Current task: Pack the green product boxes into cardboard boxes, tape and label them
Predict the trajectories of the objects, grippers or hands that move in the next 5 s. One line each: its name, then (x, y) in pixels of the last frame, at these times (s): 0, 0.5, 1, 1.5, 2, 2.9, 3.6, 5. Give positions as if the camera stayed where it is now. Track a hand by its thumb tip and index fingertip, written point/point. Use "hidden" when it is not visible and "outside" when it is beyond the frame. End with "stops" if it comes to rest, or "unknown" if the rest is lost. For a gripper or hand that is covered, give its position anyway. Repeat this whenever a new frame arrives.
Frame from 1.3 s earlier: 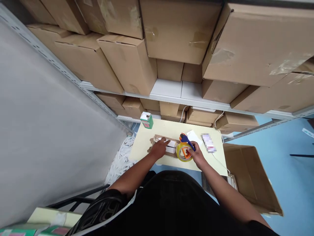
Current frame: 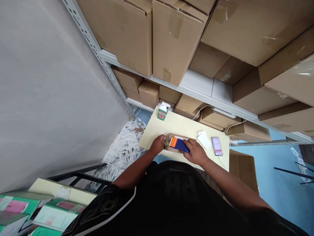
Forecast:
small cardboard box with white labels: (176, 145) (177, 145) (180, 144) (182, 145) (186, 145) (187, 145) (185, 148) (184, 143)
blue and orange tape dispenser: (179, 144) (179, 143) (180, 142) (182, 142) (203, 147) (206, 161) (204, 157) (204, 157)
left hand: (165, 138)/(167, 140) (170, 148)/(172, 134) (176, 148)/(175, 134) (178, 147)/(181, 134) (179, 146)/(181, 135) (179, 145)/(180, 134) (176, 139)/(176, 135) (170, 136)/(170, 137)
right hand: (185, 152)/(183, 140) (184, 149)/(182, 138) (187, 148)/(183, 137) (188, 148)/(185, 137) (208, 155)/(204, 142) (208, 164)/(207, 154) (204, 147)/(198, 149) (201, 150)/(194, 147)

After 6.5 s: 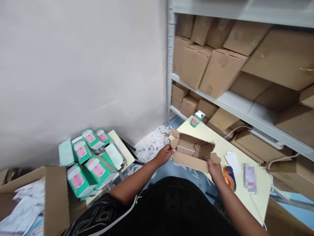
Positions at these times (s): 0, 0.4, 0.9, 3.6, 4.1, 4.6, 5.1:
small cardboard box with white labels: (193, 152) (152, 153) (132, 151) (127, 188) (174, 160) (197, 147) (200, 138)
crumpled white packing paper: hidden hidden hidden (133, 183) (173, 155) (195, 143) (197, 134)
left hand: (175, 149)/(176, 146) (126, 157)/(133, 155) (75, 188)/(90, 183) (129, 179)/(126, 179) (180, 165)/(177, 166) (188, 134)/(188, 135) (197, 116)/(194, 112)
right hand: (207, 157)/(207, 155) (168, 152)/(171, 150) (139, 147)/(142, 144) (144, 184)/(145, 184) (190, 162)/(187, 162) (208, 157)/(207, 157) (207, 148)/(208, 149)

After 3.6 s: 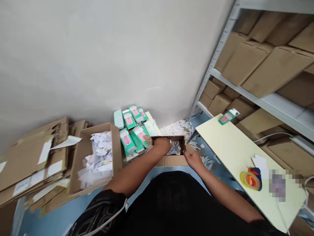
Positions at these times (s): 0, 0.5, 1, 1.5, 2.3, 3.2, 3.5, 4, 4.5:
small cardboard box with white labels: (170, 150) (209, 140) (232, 136) (232, 131) (243, 124) (243, 124) (241, 125) (238, 130) (243, 132)
green product box: (228, 117) (228, 117) (228, 117) (229, 112) (237, 106) (230, 134) stops
crumpled white packing paper: (174, 148) (211, 135) (232, 131) (231, 126) (247, 119) (247, 119) (247, 119) (247, 119) (247, 123)
left hand: (171, 145)/(167, 144) (217, 145)/(211, 146) (228, 121)/(227, 123) (234, 110)/(231, 106) (240, 96)/(240, 93) (227, 124)/(225, 124) (226, 127)/(224, 122) (220, 128)/(219, 126) (221, 131)/(218, 131)
right hand: (184, 151)/(183, 152) (225, 145)/(220, 146) (240, 149)/(237, 150) (239, 141)/(237, 143) (260, 140)/(254, 142) (242, 139)/(242, 143) (240, 139)/(242, 144) (236, 145)/(236, 148) (243, 144)/(241, 145)

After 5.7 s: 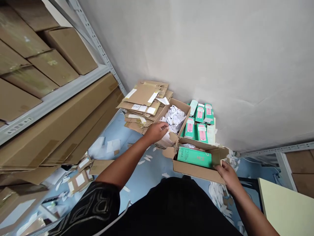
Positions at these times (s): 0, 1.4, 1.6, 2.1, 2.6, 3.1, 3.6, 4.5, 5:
small cardboard box with white labels: (199, 161) (195, 147) (194, 147) (226, 175) outside outside outside outside outside
green product box: (194, 157) (195, 151) (192, 149) (217, 171) (294, 229) outside (305, 234) stops
small wad of white packing paper: hidden (195, 146) (198, 149) (226, 175) outside outside outside stops
left hand: (168, 129)/(168, 127) (185, 145)/(191, 141) (179, 137)/(184, 135) unknown
right hand: (215, 166)/(214, 167) (209, 158)/(209, 160) (209, 162)/(209, 164) (238, 197)/(235, 194) outside outside outside outside outside

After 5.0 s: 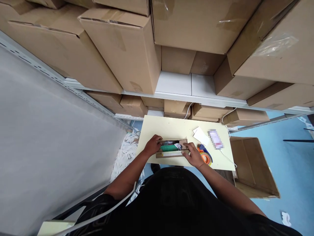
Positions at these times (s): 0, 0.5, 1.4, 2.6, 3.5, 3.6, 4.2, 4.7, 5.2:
blue and orange tape dispenser: (204, 155) (204, 155) (204, 153) (173, 147) (190, 145) (202, 146) (198, 153) (197, 153) (202, 155)
left hand: (160, 144)/(163, 139) (161, 146)/(163, 145) (168, 147)/(168, 146) (153, 147)/(155, 148) (167, 157)/(163, 142) (167, 157)/(163, 142) (167, 157)/(163, 141) (162, 157)/(158, 144) (159, 141)/(158, 141)
right hand: (183, 152)/(183, 145) (182, 148)/(187, 144) (207, 154)/(208, 151) (181, 152)/(176, 142) (198, 151)/(192, 140) (209, 151)/(204, 141) (203, 154)/(196, 147) (200, 152)/(199, 145) (182, 140)/(183, 143)

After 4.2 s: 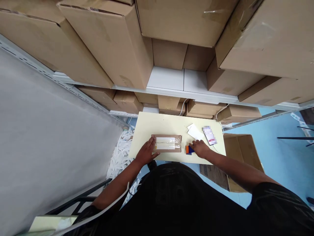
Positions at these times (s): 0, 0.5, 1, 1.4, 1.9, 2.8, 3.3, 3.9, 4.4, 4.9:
small cardboard box with white labels: (166, 144) (166, 144) (162, 141) (163, 137) (163, 137) (163, 137) (163, 137) (161, 142) (162, 141) (160, 144)
blue and orange tape dispenser: (191, 149) (190, 150) (195, 151) (195, 151) (190, 147) (179, 167) (175, 166) (176, 152) (179, 153) (179, 148)
left hand: (159, 153)/(156, 137) (155, 153)/(152, 141) (152, 137)/(151, 138) (156, 133)/(153, 128) (183, 141)/(181, 146) (180, 137)/(180, 137) (179, 138)/(180, 132) (156, 150)/(160, 134) (162, 158)/(162, 140) (164, 161)/(166, 145)
right hand: (195, 150)/(189, 143) (193, 148)/(192, 142) (175, 136)/(176, 139) (183, 142)/(182, 140) (194, 147)/(194, 145) (185, 173)/(185, 166) (181, 170)/(180, 163) (180, 156)/(180, 151) (184, 158)/(182, 151) (183, 150)/(181, 143)

